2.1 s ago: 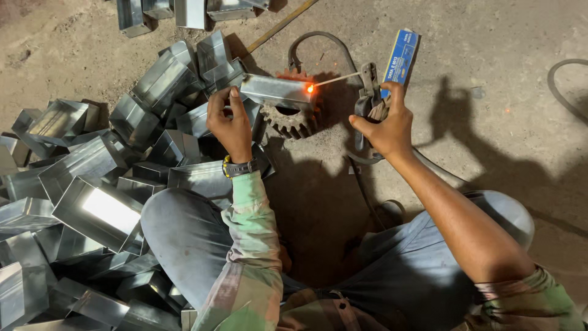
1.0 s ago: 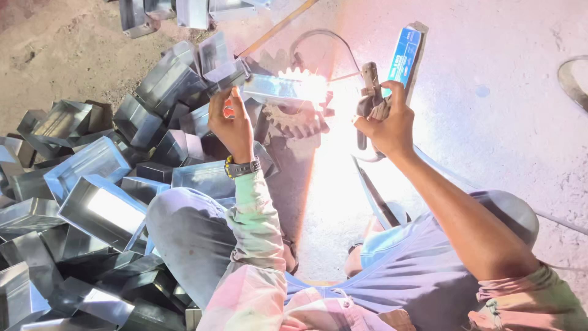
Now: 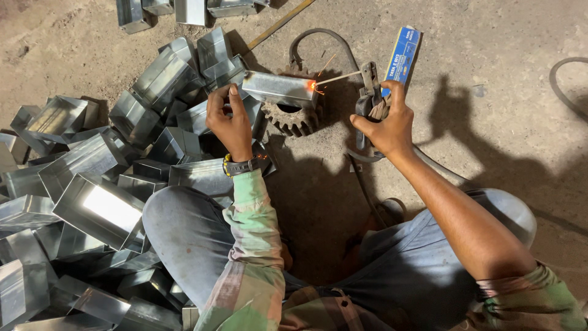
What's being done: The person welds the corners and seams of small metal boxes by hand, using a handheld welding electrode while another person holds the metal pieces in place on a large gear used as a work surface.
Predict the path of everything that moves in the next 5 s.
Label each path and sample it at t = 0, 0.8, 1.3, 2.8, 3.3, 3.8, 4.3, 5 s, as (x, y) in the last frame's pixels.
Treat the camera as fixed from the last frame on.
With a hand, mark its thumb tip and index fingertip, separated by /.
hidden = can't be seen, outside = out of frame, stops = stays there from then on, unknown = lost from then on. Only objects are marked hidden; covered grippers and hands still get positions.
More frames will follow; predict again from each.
electrode holder with welding rod: (367, 101) (368, 100) (367, 100) (364, 100) (360, 105) (371, 99) (340, 116) (363, 91)
left hand: (233, 87)/(235, 87) (231, 87)/(233, 87) (232, 88)/(235, 88) (229, 88)/(232, 88) (230, 88)/(232, 88) (271, 110)/(270, 92) (269, 110)/(272, 91) (277, 107)/(281, 83)
right hand: (355, 115)/(381, 87) (355, 114)/(382, 85) (354, 115)/(381, 86) (351, 116)/(377, 86) (349, 120)/(375, 88) (363, 107)/(382, 88) (341, 140)/(342, 104) (349, 98)/(375, 76)

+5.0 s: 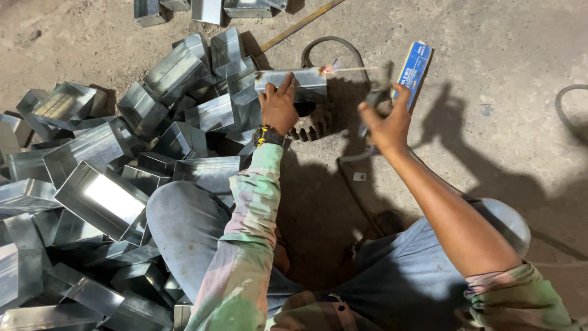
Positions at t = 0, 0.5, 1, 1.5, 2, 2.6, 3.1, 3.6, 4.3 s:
left hand: (286, 106)/(293, 82) (290, 106)/(293, 81) (288, 103)/(291, 81) (287, 104)/(293, 80) (288, 102)/(292, 80) (287, 103)/(291, 80) (276, 90)/(279, 66) stops
right hand: (362, 102)/(390, 83) (351, 114)/(388, 88) (350, 117)/(387, 90) (348, 116)/(385, 88) (362, 106)/(395, 90) (347, 119)/(387, 89) stops

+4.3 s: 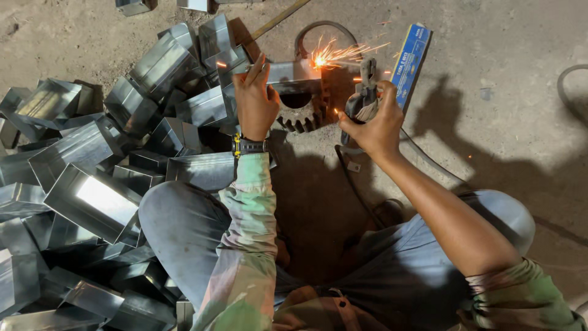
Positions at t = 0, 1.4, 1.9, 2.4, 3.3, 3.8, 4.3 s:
electrode holder with welding rod: (362, 97) (361, 96) (371, 92) (381, 88) (371, 96) (364, 100) (365, 102)
left hand: (267, 88)/(267, 64) (267, 89)/(267, 64) (278, 87)/(276, 65) (279, 89)/(279, 75) (274, 67)/(276, 75) (254, 77)/(261, 89) (239, 101)/(246, 107)
right hand: (342, 113)/(378, 84) (342, 113)/(377, 82) (350, 106)/(389, 77) (358, 99)/(399, 78) (350, 111)/(387, 87) (347, 117)/(384, 89) (346, 117)/(382, 89)

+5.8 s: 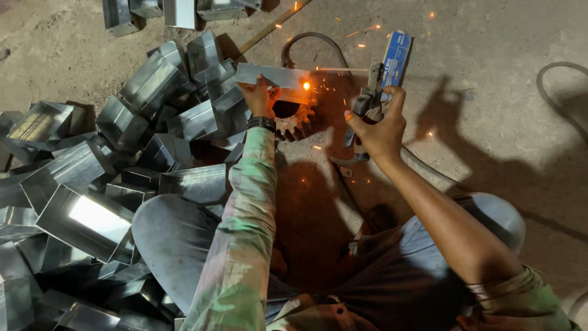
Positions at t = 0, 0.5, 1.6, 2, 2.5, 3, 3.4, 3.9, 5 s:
electrode holder with welding rod: (367, 101) (363, 107) (355, 111) (355, 111) (367, 94) (386, 103) (395, 107) (393, 109) (401, 125)
small sheet-metal box: (273, 82) (280, 94) (277, 94) (277, 94) (277, 92) (285, 115) hidden hidden hidden
left hand: (261, 78)/(248, 77) (289, 78)/(285, 76) (217, 89)/(217, 89) (220, 89)/(220, 90) (266, 72)/(253, 58) (278, 130)/(277, 123) outside (235, 138)/(213, 139) (233, 84)/(212, 68)
right hand: (349, 112)/(384, 91) (345, 118)/(380, 95) (337, 124)/(368, 98) (338, 125)/(368, 99) (348, 105)/(385, 84) (368, 101)/(409, 88) (379, 103)/(415, 96) (379, 109)/(413, 98) (395, 125)/(415, 109)

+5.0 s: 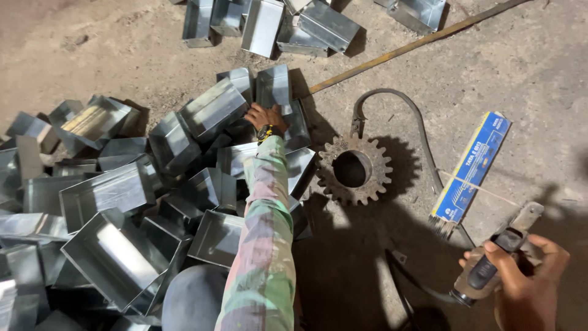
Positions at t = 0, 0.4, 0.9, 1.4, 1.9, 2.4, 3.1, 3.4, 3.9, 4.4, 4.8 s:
electrode holder with welding rod: (498, 253) (503, 261) (508, 262) (520, 286) (492, 265) (439, 217) (435, 222) (430, 219) (433, 219) (433, 218) (449, 214)
small sheet-metal box: (214, 109) (214, 109) (214, 109) (216, 120) (215, 104) (307, 144) (358, 167) (358, 167) (358, 167) (358, 167) (344, 150)
left hand: (291, 125)/(274, 104) (277, 133)/(267, 118) (270, 200)/(266, 193) (231, 123)/(230, 119) (210, 105)/(206, 108) (314, 123)/(308, 124) (301, 172)/(297, 171) (286, 190)/(283, 189) (289, 192)/(285, 192) (290, 191)/(286, 191) (311, 139)/(306, 141)
right hand: (490, 250)/(523, 239) (500, 251)/(536, 247) (502, 259)/(544, 252) (516, 274)/(527, 270) (479, 255)/(522, 251) (413, 214)/(464, 205) (410, 227)/(458, 210) (406, 225)/(454, 208) (409, 227)/(451, 208) (408, 225)/(450, 208) (422, 220)/(476, 208)

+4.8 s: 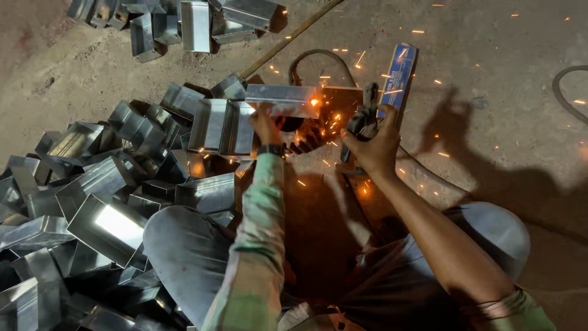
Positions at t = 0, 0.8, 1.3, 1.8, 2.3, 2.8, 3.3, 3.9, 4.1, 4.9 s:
electrode holder with welding rod: (362, 118) (357, 124) (353, 127) (356, 126) (360, 118) (357, 120) (351, 124) (347, 127) stops
small sheet-metal box: (282, 100) (286, 109) (282, 111) (283, 110) (284, 112) (286, 118) (281, 113) (277, 102) stops
left hand: (262, 105)/(260, 109) (288, 97)/(286, 92) (240, 105)/(240, 102) (236, 110)/(233, 109) (271, 104)/(256, 91) (291, 136)/(289, 132) (272, 101)/(269, 100) (250, 105)/(243, 112) (238, 113)/(234, 118) (237, 119)/(230, 124)
right hand: (346, 130)/(379, 105) (341, 134)/(373, 111) (339, 139)/(366, 113) (339, 139)/(364, 112) (341, 134)/(372, 108) (338, 131)/(370, 110) (333, 136)/(363, 113) (331, 141)/(359, 116) (331, 141)/(359, 115) (330, 143)/(354, 119)

